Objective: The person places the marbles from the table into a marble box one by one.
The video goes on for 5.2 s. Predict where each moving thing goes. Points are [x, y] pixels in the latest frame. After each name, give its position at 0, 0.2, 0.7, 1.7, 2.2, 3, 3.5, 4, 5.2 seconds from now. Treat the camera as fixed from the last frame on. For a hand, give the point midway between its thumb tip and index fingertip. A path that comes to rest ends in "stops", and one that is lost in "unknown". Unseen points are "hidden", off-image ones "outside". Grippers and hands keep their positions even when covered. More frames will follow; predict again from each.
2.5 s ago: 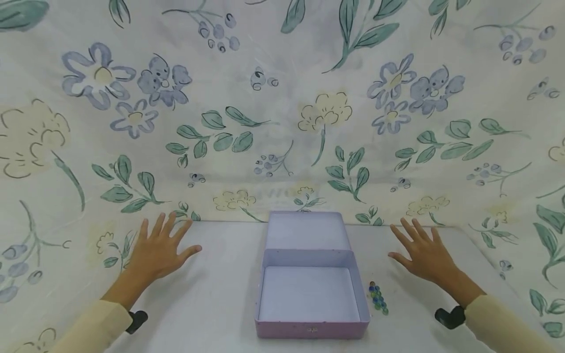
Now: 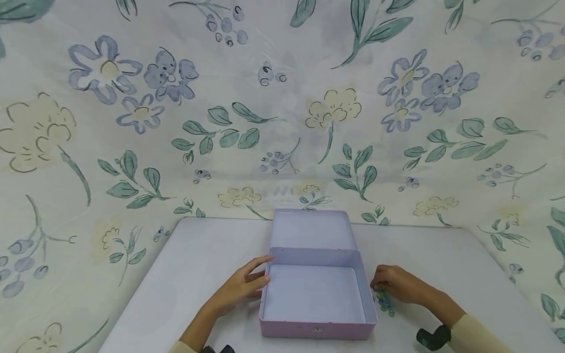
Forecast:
brown marble: hidden hidden [376, 259] [303, 266] [296, 277] [297, 288] [302, 287] [316, 289] [316, 289]
right hand: [357, 286] [359, 283] [360, 261] [288, 265] [283, 278] [283, 286] [283, 273] [319, 254] [358, 297]

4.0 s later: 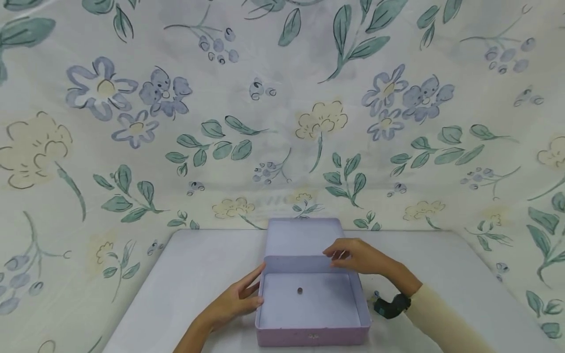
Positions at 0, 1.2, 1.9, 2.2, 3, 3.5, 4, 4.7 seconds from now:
blue marble: hidden hidden hidden hidden [371, 272] [343, 251] [308, 262] [298, 278]
right hand: [313, 260] [352, 300] [346, 307] [346, 306] [355, 274] [328, 255] [292, 265] [283, 279]

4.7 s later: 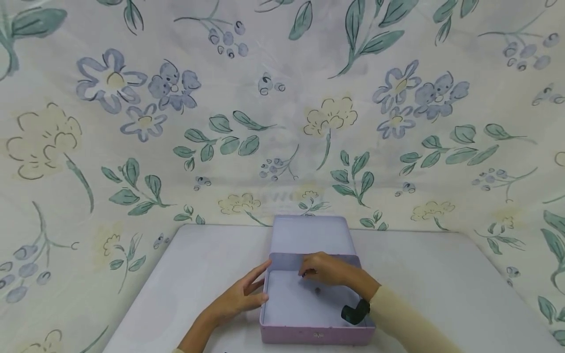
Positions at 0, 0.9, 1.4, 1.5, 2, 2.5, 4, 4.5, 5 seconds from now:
blue marble: [382, 294] [382, 294] [382, 294] [382, 294] [382, 294] [382, 294] [382, 280] [375, 261] [350, 253]
right hand: [288, 277] [290, 283] [289, 281] [290, 279] [318, 261] [361, 273] [366, 280] [359, 263] [335, 255]

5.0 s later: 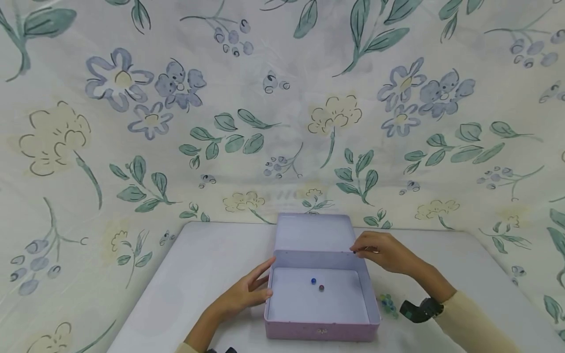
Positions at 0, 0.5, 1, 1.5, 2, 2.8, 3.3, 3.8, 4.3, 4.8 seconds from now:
blue marble: [354, 251] [324, 253] [307, 272] [311, 276] [315, 278] [318, 278] stops
right hand: [339, 253] [309, 256] [293, 272] [295, 276] [298, 278] [301, 278] [310, 263] [351, 257] [365, 278] [364, 295]

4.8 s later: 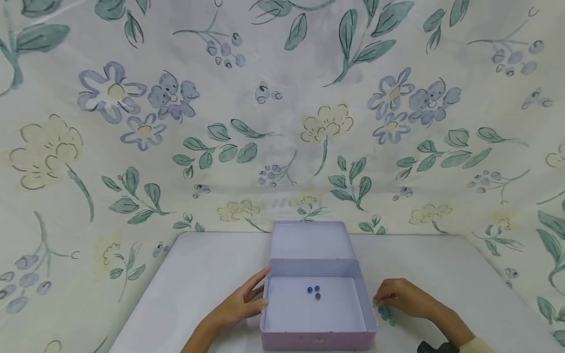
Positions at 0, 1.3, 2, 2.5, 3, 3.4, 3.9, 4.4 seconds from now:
yellow-green marble: [380, 304] [379, 281] [360, 258] [332, 257] [312, 268] [307, 278] [308, 283] [309, 285]
right hand: [361, 302] [364, 282] [346, 260] [319, 260] [299, 270] [293, 279] [292, 283] [293, 284]

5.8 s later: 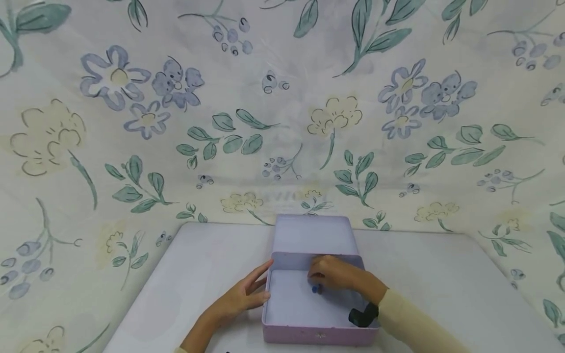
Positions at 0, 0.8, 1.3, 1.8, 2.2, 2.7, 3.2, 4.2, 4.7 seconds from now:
green marble: [385, 303] [385, 303] [385, 303] hidden hidden hidden [385, 289] [360, 259] [337, 255]
right hand: [295, 278] [353, 264] [366, 285] [362, 300] [363, 301] [364, 301] [368, 290] [344, 260] [324, 257]

